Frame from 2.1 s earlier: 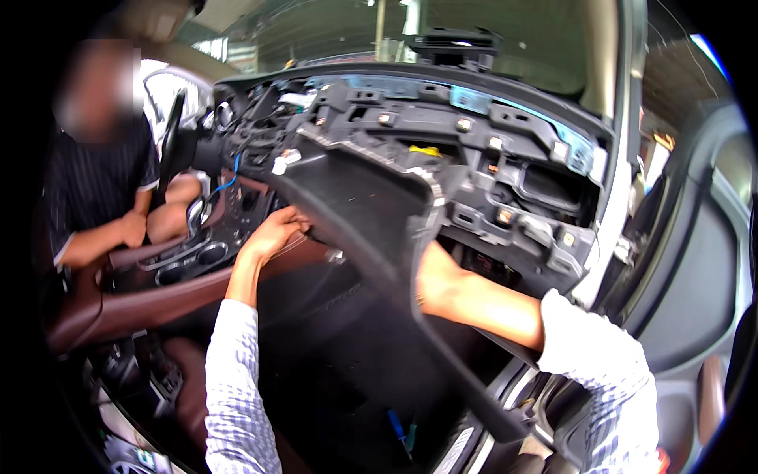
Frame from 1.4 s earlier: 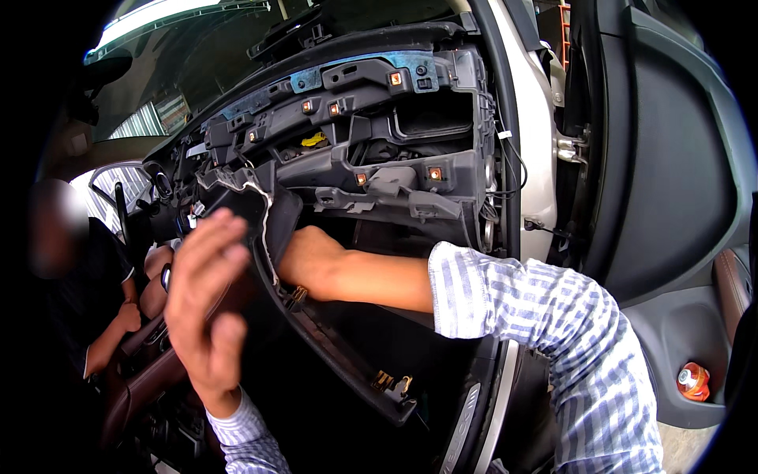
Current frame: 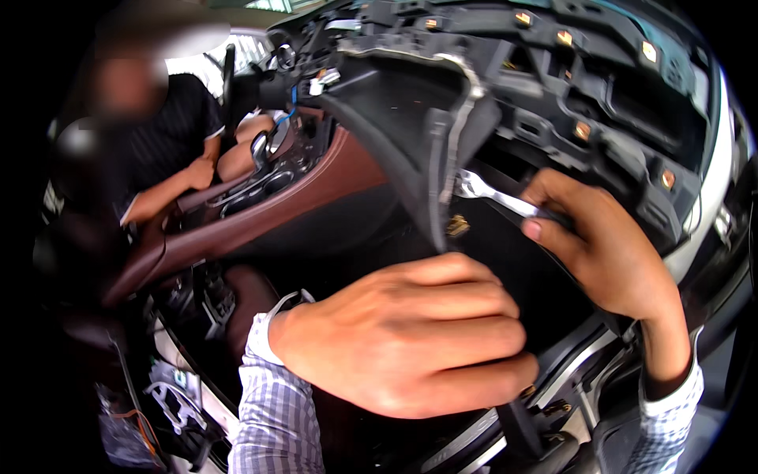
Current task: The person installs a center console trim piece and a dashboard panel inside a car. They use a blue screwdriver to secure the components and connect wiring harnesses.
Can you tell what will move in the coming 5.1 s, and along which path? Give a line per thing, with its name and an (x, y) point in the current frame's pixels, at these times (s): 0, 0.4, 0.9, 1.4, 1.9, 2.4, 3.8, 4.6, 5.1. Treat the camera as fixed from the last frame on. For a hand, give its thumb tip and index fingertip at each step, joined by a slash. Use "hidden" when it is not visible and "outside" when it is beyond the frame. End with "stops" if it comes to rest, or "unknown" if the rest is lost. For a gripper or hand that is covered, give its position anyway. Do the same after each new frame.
black dashboard trim panel: (417, 166) (410, 149) (414, 132) stops
metal trim pry tool: (515, 205) (544, 340) (547, 408) (476, 354) (474, 356) (481, 370) stops
dark glove box door: (563, 227) (563, 227) (563, 227) (563, 227) (563, 227) (559, 232) (616, 289) stops
left hand: (497, 390)/(515, 361) (512, 435)/(534, 404) (332, 73)/(366, 85) (360, 168)/(356, 159) (487, 221)/(478, 169) (506, 221)/(515, 186) (625, 215)/(607, 205) (612, 171)/(590, 189) (596, 149)/(592, 159)
right hand: (532, 229)/(542, 211) (623, 284)/(631, 256) (552, 426)/(563, 404) (478, 363)/(481, 357) (476, 358)/(481, 355) (560, 341)/(559, 334) (566, 291)/(603, 262) (569, 286)/(597, 268) (569, 283)/(594, 267)

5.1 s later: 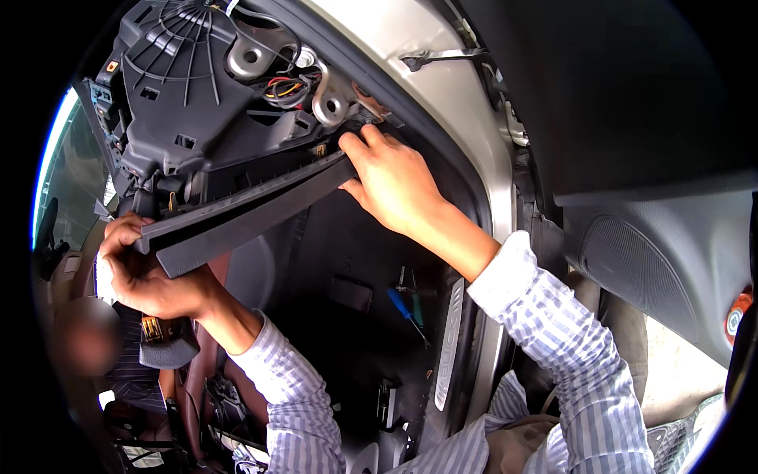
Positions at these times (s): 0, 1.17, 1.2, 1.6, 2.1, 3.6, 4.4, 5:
dark glove box door: (251, 216) (299, 161) (299, 161) (283, 184) (282, 196) hidden hidden hidden
left hand: (108, 265)/(131, 230) (277, 246)/(275, 244) (284, 248)/(282, 247) (310, 337)/(302, 330) (331, 420)/(320, 410) (356, 425)/(349, 416) (349, 416)/(341, 404) (257, 360)/(248, 364)
right hand: (349, 185)/(352, 149) (371, 162)/(368, 118) (372, 162)/(369, 118) (363, 171)/(360, 127) (363, 175)/(359, 136) (499, 417)/(498, 405) (665, 455)/(685, 430) outside

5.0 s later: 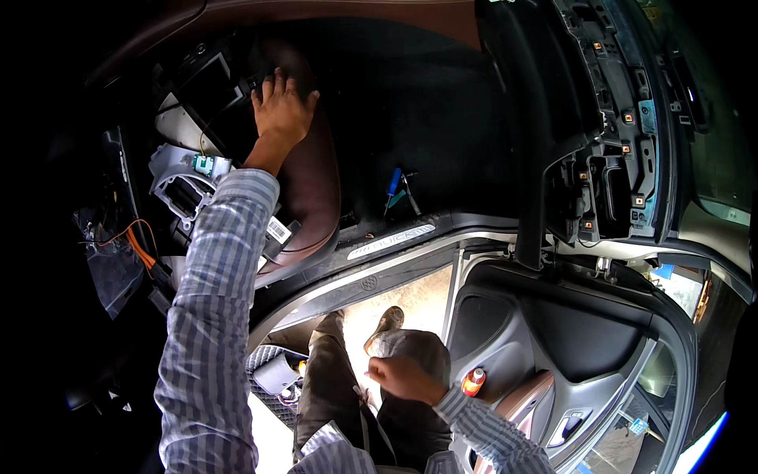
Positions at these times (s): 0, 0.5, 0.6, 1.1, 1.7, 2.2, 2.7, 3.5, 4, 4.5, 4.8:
brown console side trim: (349, 9) (349, 9) (349, 9) (349, 9) (349, 9) (349, 9) (349, 9) outside (304, 2) outside outside
left hand: (312, 90)/(287, 71) (309, 113)/(288, 85) (308, 119)/(287, 91) (307, 127)/(282, 100) (309, 144)/(281, 119) (313, 145)/(287, 123) (329, 160)/(305, 137) (323, 155)/(299, 130) (333, 146)/(312, 126) (329, 136)/(306, 112) (317, 123)/(296, 96)
right hand: (366, 375)/(378, 372) (389, 210)/(399, 208) (379, 193)/(393, 186) (366, 154)/(382, 152) (343, 126)/(345, 128) outside (342, 13)/(350, 1) (321, 22)/(332, 8) (313, 22)/(322, 6) (310, 22)/(322, 4) (310, 15)/(323, 0)

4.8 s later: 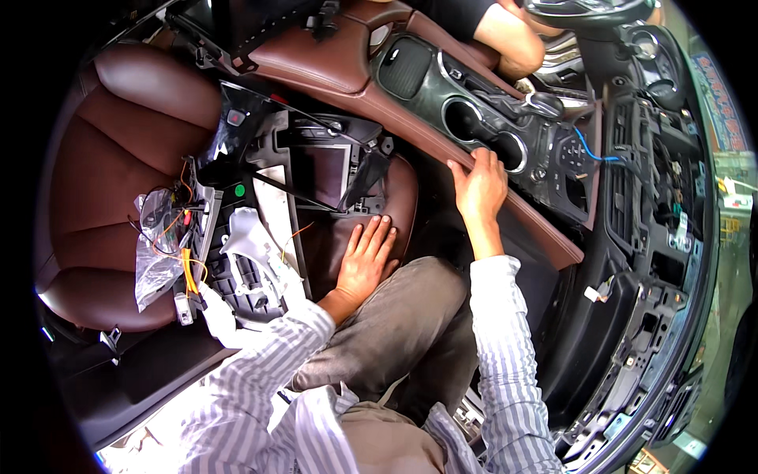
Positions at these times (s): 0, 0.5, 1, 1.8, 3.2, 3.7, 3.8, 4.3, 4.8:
brown console side trim: (468, 161) (453, 156) (451, 152) (447, 162) (440, 172) stops
left hand: (394, 263)/(393, 229) (401, 132)/(407, 109) (411, 131)/(415, 106) (404, 142)/(406, 121) (390, 160)/(407, 129) (394, 160)/(410, 128) (390, 160)/(406, 129) (395, 157)/(410, 127) (396, 156)/(413, 129)
right hand: (453, 161)/(473, 155) (451, 164)/(469, 159) (452, 160)/(470, 154) (449, 170)/(461, 163) (448, 188)/(462, 175) (458, 196)/(468, 186) (455, 195)/(467, 187) (455, 194)/(467, 191) (459, 194)/(465, 193)

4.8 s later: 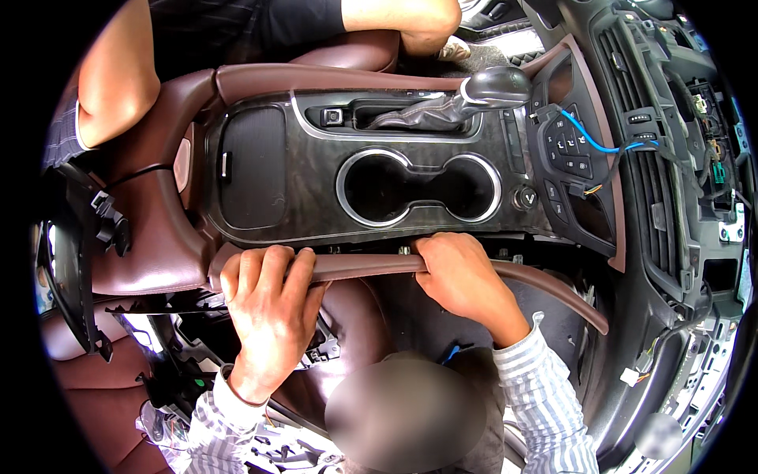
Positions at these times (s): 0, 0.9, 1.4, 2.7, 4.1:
brown console side trim: (391, 264) (366, 242) (404, 225) (402, 232) (389, 227)
left hand: (314, 290)/(309, 252) (310, 272)/(295, 252) (379, 248)/(368, 222) (377, 251)/(363, 231) (373, 247)/(363, 230)
right hand: (423, 272)/(431, 264) (398, 235)/(398, 222) (421, 228)/(419, 209) (412, 233)/(414, 214) (405, 227)/(407, 219)

